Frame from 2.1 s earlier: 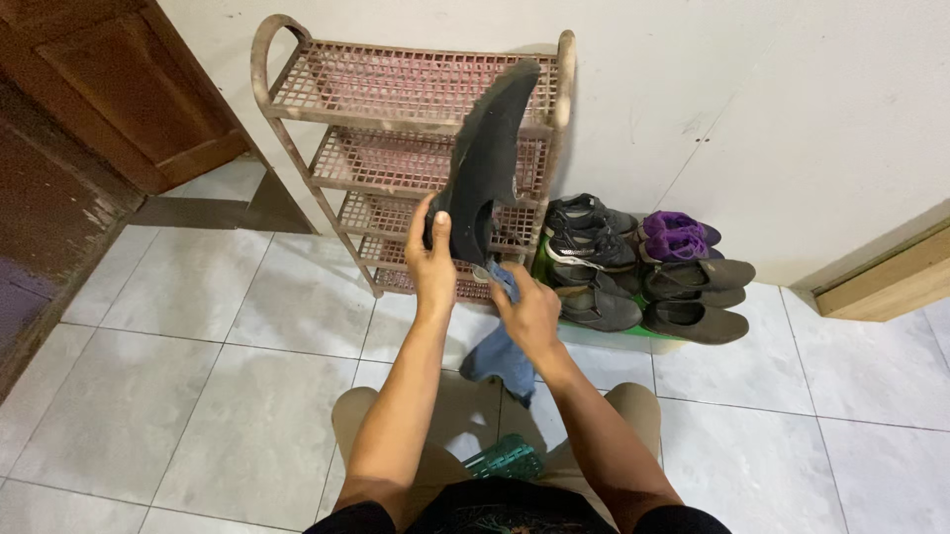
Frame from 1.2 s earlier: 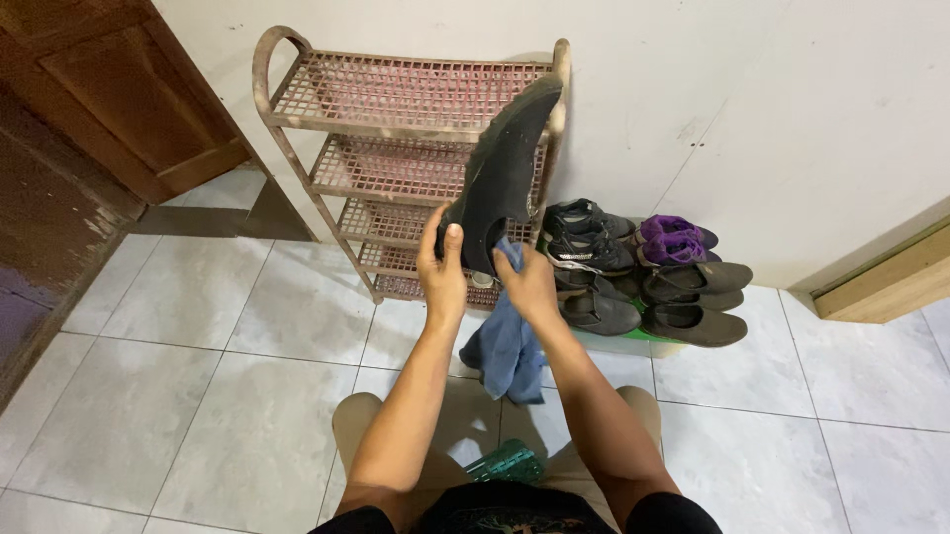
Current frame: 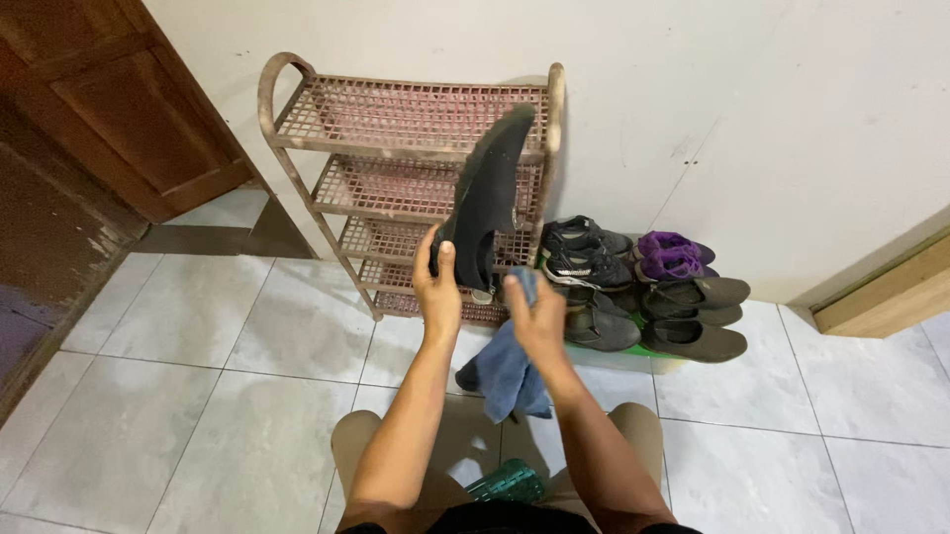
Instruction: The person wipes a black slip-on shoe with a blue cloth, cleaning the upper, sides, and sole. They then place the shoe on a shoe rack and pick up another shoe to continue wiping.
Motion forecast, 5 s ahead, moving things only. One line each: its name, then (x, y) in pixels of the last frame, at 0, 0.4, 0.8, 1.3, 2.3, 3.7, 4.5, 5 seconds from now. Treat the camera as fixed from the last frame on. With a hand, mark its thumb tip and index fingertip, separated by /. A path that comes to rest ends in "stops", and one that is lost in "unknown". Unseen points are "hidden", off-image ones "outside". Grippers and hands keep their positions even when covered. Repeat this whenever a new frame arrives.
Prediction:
black slip-on shoe: (485, 200) (504, 210) (515, 221) (520, 220) (511, 222) (508, 222) (498, 216) (499, 217)
blue cloth: (506, 363) (534, 323) (575, 287) (552, 298) (555, 325) (550, 333) (539, 355) (532, 360)
left hand: (446, 242)/(439, 226) (456, 246)/(450, 228) (466, 252)/(464, 232) (471, 252)/(468, 232) (461, 253)/(458, 236) (458, 255)/(461, 237) (448, 253)/(453, 234) (452, 254)/(454, 237)
right hand: (510, 278)/(511, 282) (550, 220)/(564, 205) (591, 169)/(600, 161) (590, 170)/(601, 161) (570, 182)/(576, 175) (569, 208)/(566, 204) (515, 283)/(513, 276) (504, 281)/(505, 268)

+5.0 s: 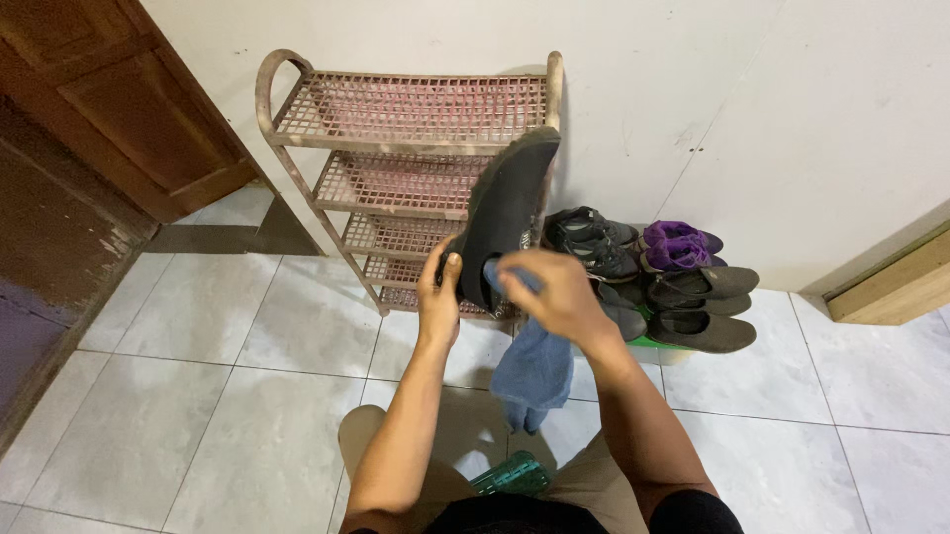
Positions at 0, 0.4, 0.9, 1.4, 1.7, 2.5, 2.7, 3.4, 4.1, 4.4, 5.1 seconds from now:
black slip-on shoe: (502, 217) (486, 206) (475, 204) (462, 206) (474, 217) (490, 235) (475, 231) (489, 240) (473, 235) (483, 243) (488, 264)
blue cloth: (534, 360) (539, 353) (512, 373) (536, 363) (549, 316) (532, 322) (533, 341) (535, 327) (526, 376) (516, 366) (509, 351)
left hand: (455, 254)/(456, 237) (442, 252)/(445, 232) (436, 252)/(438, 234) (433, 257)/(449, 242) (438, 260)/(450, 246) (450, 270)/(469, 256) (446, 272)/(463, 254) (454, 279)/(475, 265) (450, 280)/(473, 278) (456, 283)/(484, 288) (494, 305)/(470, 295)
right hand: (506, 281)/(507, 268) (554, 263)/(539, 253) (514, 271)/(509, 285) (530, 273)/(532, 272) (504, 238)/(513, 225) (540, 211)/(541, 195) (525, 248)/(525, 239) (551, 218)/(545, 228) (494, 293)/(506, 274) (508, 296)/(503, 288) (506, 300)/(506, 301)

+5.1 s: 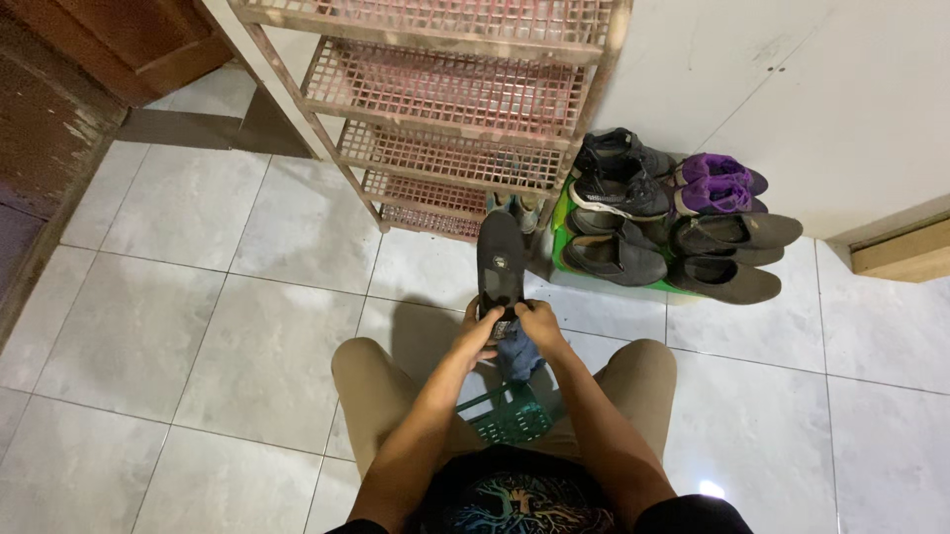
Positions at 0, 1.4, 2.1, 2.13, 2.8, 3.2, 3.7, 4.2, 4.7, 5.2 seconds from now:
black slip-on shoe: (500, 264) (472, 240) (470, 246) (470, 245) (461, 247) (457, 246) (456, 257) (296, 368) stops
blue cloth: (517, 353) (504, 343) (500, 338) (500, 338) (495, 338) (493, 335) (498, 346) (515, 388) (514, 357) (523, 365)
left hand: (504, 307)/(480, 295) (480, 246)/(480, 240) (475, 241)/(464, 229) (475, 241)/(464, 229) (466, 240)/(449, 222) (457, 231)/(440, 216) (447, 250)/(433, 244) (445, 337)/(435, 327) (460, 316)/(453, 301) (491, 291)/(486, 275)
right hand: (516, 302)/(516, 303) (468, 272)/(471, 247) (455, 281)/(467, 248) (455, 280)/(466, 246) (450, 283)/(457, 242) (454, 282)/(462, 246) (463, 272)/(472, 258) (478, 324)/(478, 318) (502, 276)/(504, 277) (501, 268)/(514, 239)

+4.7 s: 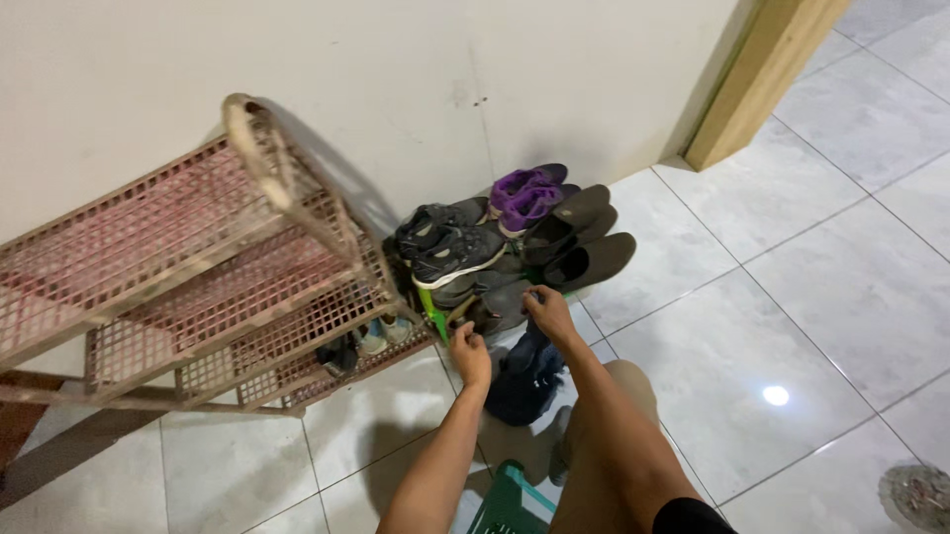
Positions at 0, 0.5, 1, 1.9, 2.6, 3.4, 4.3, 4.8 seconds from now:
blue cloth: (527, 371) (535, 380) (542, 385) (515, 383) (513, 398) (519, 351) (530, 356) (532, 336)
dark gray-brown slip-on shoe: (568, 223) (568, 223) (575, 243) (528, 271) (465, 278) (468, 265) (474, 277) (479, 276)
left hand: (475, 326)/(469, 311) (508, 303)/(504, 287) (522, 296)/(517, 277) (481, 282)/(485, 284) (440, 274)/(486, 275) (453, 272)/(453, 247) (467, 261)/(458, 223) (470, 259)/(464, 214)
right hand: (520, 290)/(521, 291) (519, 282)/(533, 253) (518, 284)/(535, 248) (496, 309)/(507, 303) (492, 347)/(494, 336) (494, 275)/(508, 247) (543, 275)/(545, 258) (552, 233)/(550, 219)

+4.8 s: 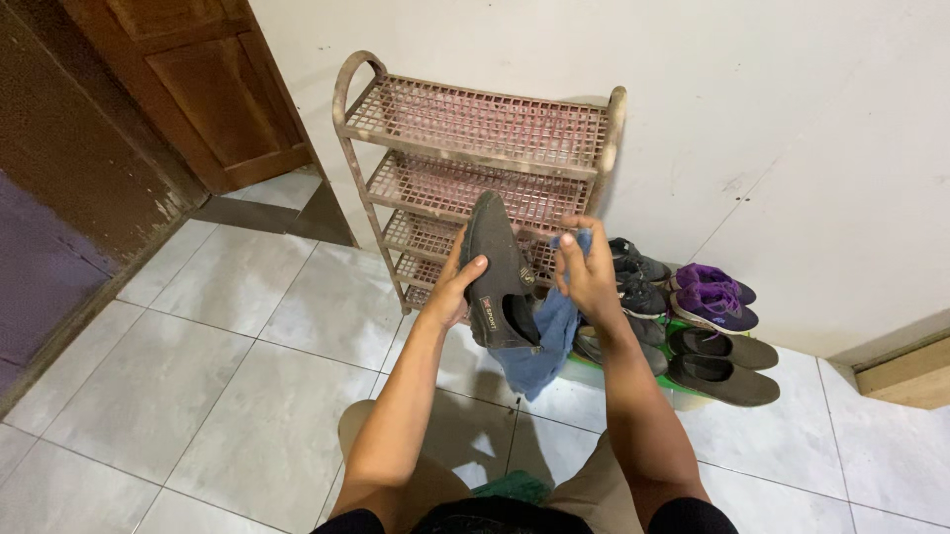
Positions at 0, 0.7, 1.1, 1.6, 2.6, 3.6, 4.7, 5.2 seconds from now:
blue cloth: (542, 338) (534, 355) (542, 363) (547, 337) (560, 346) (555, 348) (553, 340) (550, 343)
dark gray-brown slip-on shoe: (497, 273) (501, 280) (509, 280) (512, 279) (518, 284) (515, 283) (517, 285) (507, 278)
left hand: (485, 261)/(479, 218) (498, 273)/(487, 227) (495, 264)/(488, 222) (498, 251)/(500, 219) (498, 250)/(507, 225) (499, 250)/(510, 224) (501, 247)/(508, 223) (490, 243)/(499, 218)
right hand: (565, 238)/(564, 225) (541, 277)/(537, 266) (554, 235)/(533, 222) (526, 223)/(540, 211) (551, 224)/(554, 215) (535, 229)/(537, 222) (525, 241)/(544, 214) (519, 283)/(518, 264)

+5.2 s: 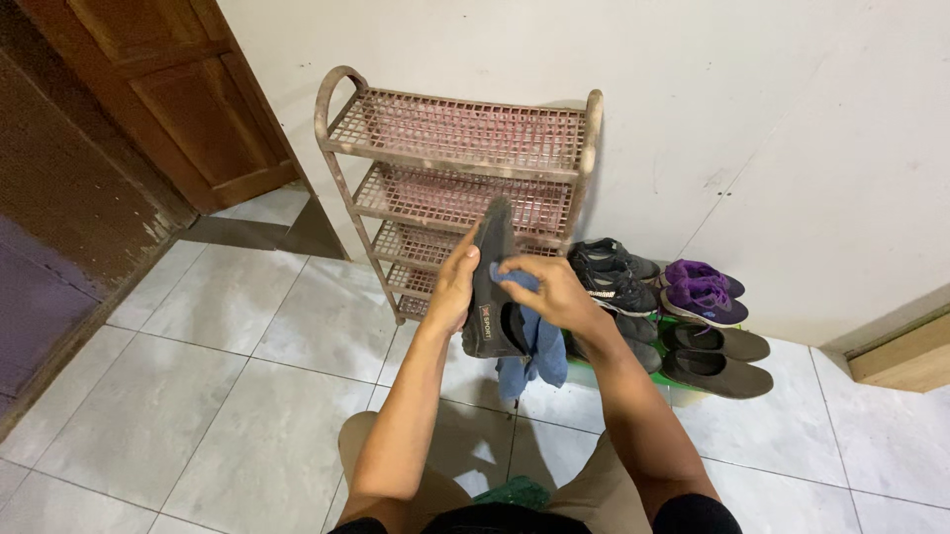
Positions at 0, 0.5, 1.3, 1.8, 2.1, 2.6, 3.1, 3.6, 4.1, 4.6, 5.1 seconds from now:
blue cloth: (537, 344) (549, 347) (538, 358) (545, 380) (552, 328) (545, 241) (579, 249) (547, 295) (547, 304) (552, 279) (550, 270)
dark gray-brown slip-on shoe: (493, 282) (498, 287) (491, 280) (484, 280) (483, 296) (497, 349) (503, 333) (499, 318) (480, 373) (464, 374) (471, 321)
left hand: (474, 248)/(483, 223) (480, 253)/(489, 228) (471, 248)/(480, 222) (461, 246)/(469, 225) (434, 253)/(476, 250) (460, 291)/(510, 281) (461, 284)/(503, 278) (453, 267)/(505, 260) (453, 308)/(505, 314) (452, 312)/(480, 320) (428, 271)/(472, 264)
right hand: (504, 286)/(502, 267) (530, 235)/(529, 226) (516, 303)/(512, 287) (511, 289)/(510, 273) (550, 229)/(552, 216) (576, 151)/(583, 146) (666, 159)/(654, 160) (545, 312)/(526, 312) (530, 268)/(529, 251) (590, 227)/(569, 222) (553, 261)/(554, 239)

